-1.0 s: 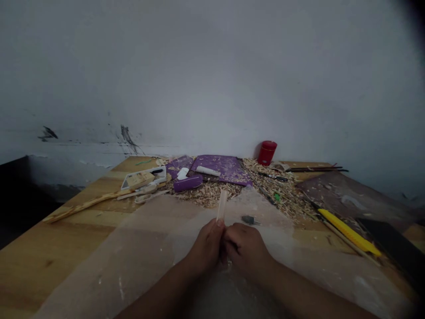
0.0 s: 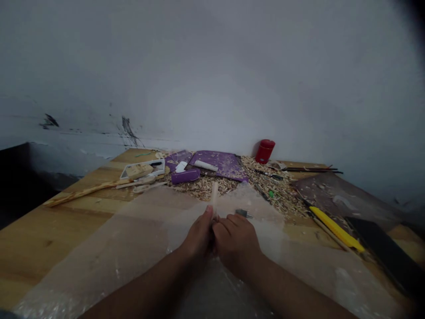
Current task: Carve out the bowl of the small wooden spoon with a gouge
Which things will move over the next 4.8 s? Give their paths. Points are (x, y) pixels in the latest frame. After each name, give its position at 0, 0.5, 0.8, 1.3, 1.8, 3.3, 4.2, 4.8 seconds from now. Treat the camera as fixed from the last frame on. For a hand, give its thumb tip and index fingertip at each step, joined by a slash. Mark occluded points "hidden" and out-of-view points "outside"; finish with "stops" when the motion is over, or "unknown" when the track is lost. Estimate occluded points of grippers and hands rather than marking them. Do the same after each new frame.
small wooden spoon: (214, 207) (212, 206) (210, 205) (211, 205) (207, 207) (209, 208) (206, 204) (208, 204)
small pale round sanding bit: hidden hidden hidden hidden (215, 234) (220, 218) (218, 227) (226, 208)
left hand: (209, 208)/(221, 232) (208, 208)/(219, 228) (209, 208)/(217, 235) (209, 208)/(220, 226) (204, 202)/(217, 226) (207, 204)/(219, 223) (205, 203)/(216, 212) (202, 205)/(210, 201)
right hand: (214, 232)/(215, 237) (212, 231)/(213, 241) (217, 231)/(215, 240) (213, 229)/(213, 241) (215, 229)/(222, 237) (225, 217)/(222, 220) (221, 225)/(221, 229) (231, 211)/(230, 214)

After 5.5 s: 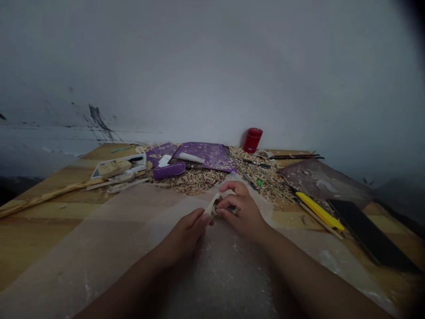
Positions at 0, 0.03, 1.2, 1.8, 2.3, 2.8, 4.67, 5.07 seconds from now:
small wooden spoon: (209, 213) (208, 213) (207, 211) (210, 213) (191, 206) (184, 198) (192, 211) (192, 210)
small pale round sanding bit: (217, 206) (216, 207) (216, 202) (220, 207) hidden hidden (241, 195) (241, 195)
wooden-handled carving gouge: (221, 214) (221, 214) (221, 214) (221, 214) (221, 214) (217, 199) (215, 211) (217, 204)
left hand: (209, 215)/(213, 226) (210, 215)/(213, 228) (209, 216)/(211, 228) (213, 217)/(214, 227) (194, 202)/(199, 218) (192, 201)/(195, 206) (203, 218)/(200, 213) (207, 217)/(202, 212)
right hand: (220, 208)/(219, 210) (220, 207)/(219, 210) (223, 202)/(221, 205) (227, 201)/(225, 207) (236, 195)/(234, 192) (224, 206)/(215, 199) (222, 217)/(210, 212) (223, 212)/(212, 206)

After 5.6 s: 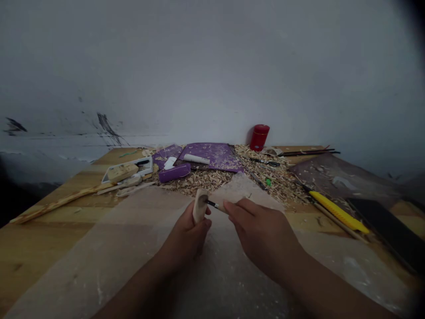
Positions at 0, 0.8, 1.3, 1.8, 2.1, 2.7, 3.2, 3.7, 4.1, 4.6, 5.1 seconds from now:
small wooden spoon: (199, 212) (204, 217) (204, 218) (202, 219) (202, 220) (205, 218) (202, 219) (203, 219) (203, 215) (203, 214) (206, 217)
wooden-handled carving gouge: (224, 210) (228, 216) (226, 216) (226, 215) (226, 214) (227, 214) (228, 215) (228, 213) (229, 212) (219, 217) (216, 224)
left hand: (211, 220)/(208, 213) (212, 231)/(210, 223) (212, 233)/(211, 225) (212, 234)/(209, 224) (213, 235)/(209, 227) (214, 233)/(213, 223) (212, 239)/(207, 228) (212, 238)/(209, 229) (213, 231)/(213, 223) (217, 225)/(211, 221) (224, 232)/(220, 225)
right hand: (235, 218)/(223, 206) (240, 226)/(227, 214) (238, 225)/(226, 218) (239, 226)/(225, 215) (236, 221)/(223, 215) (240, 221)/(228, 213) (238, 223)/(225, 214) (235, 221)/(225, 211) (236, 218)/(229, 213) (234, 234)/(215, 214) (223, 239)/(208, 218)

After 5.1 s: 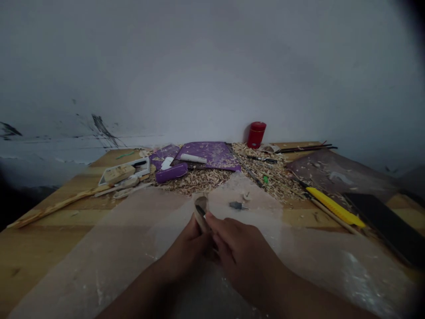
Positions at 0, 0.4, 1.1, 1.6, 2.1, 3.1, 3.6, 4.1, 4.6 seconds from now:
small wooden spoon: (202, 217) (201, 216) (202, 218) (197, 213) (193, 209) (192, 208) (191, 207) (197, 212) (194, 211)
left hand: (220, 231)/(216, 224) (218, 229)/(216, 220) (219, 229)/(214, 219) (218, 223)/(209, 217) (207, 214)/(203, 210) unknown
right hand: (219, 238)/(204, 218) (225, 240)/(203, 215) (222, 236)/(204, 221) (224, 239)/(206, 230) (228, 234)/(210, 216) (217, 240)/(202, 219) (227, 228)/(211, 217) (231, 233)/(213, 222) (225, 241)/(209, 221)

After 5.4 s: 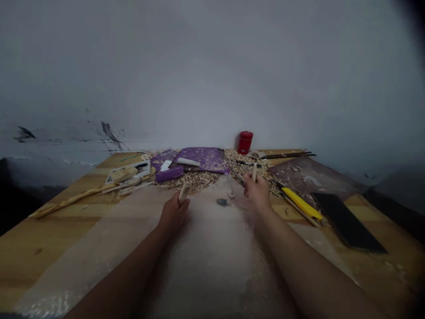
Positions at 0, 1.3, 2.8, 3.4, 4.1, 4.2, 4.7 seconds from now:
small wooden spoon: (183, 194) (178, 195) (181, 203) (176, 201) (179, 200) (178, 200) (187, 207)
wooden-handled carving gouge: (254, 174) (262, 206) (193, 209) (187, 211) (193, 202) (193, 204) (198, 209)
left hand: (188, 201)/(186, 202) (188, 201)/(184, 203) (190, 206)/(187, 211) (189, 202)/(182, 208) (191, 202)/(187, 209) (191, 202)/(186, 209) (197, 211)/(194, 216)
right hand: (245, 174)/(245, 171) (246, 217)/(242, 218) (207, 221)/(190, 205) (198, 224)/(186, 208) (204, 207)/(187, 200) (204, 209)/(188, 202) (208, 212)/(197, 217)

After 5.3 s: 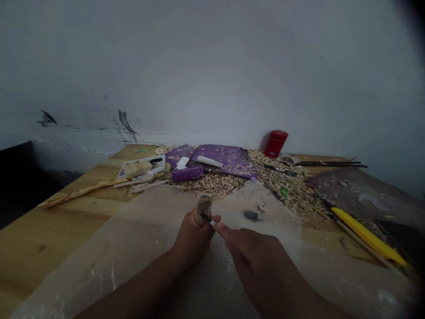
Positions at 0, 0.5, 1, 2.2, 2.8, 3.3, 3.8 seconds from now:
wooden-handled carving gouge: (220, 229) (223, 219) (226, 227) (220, 222) (223, 222) (224, 225) (223, 228)
left hand: (220, 218)/(211, 223) (219, 210)/(211, 224) (219, 222)/(211, 225) (217, 210)/(208, 219) (211, 210)/(206, 213) (213, 216)/(208, 220) (213, 221)/(211, 224)
right hand: (232, 246)/(215, 229) (232, 229)/(217, 214) (240, 235)/(217, 227) (228, 230)/(215, 218) (239, 234)/(220, 217) (247, 247)/(222, 221) (246, 257)/(223, 226)

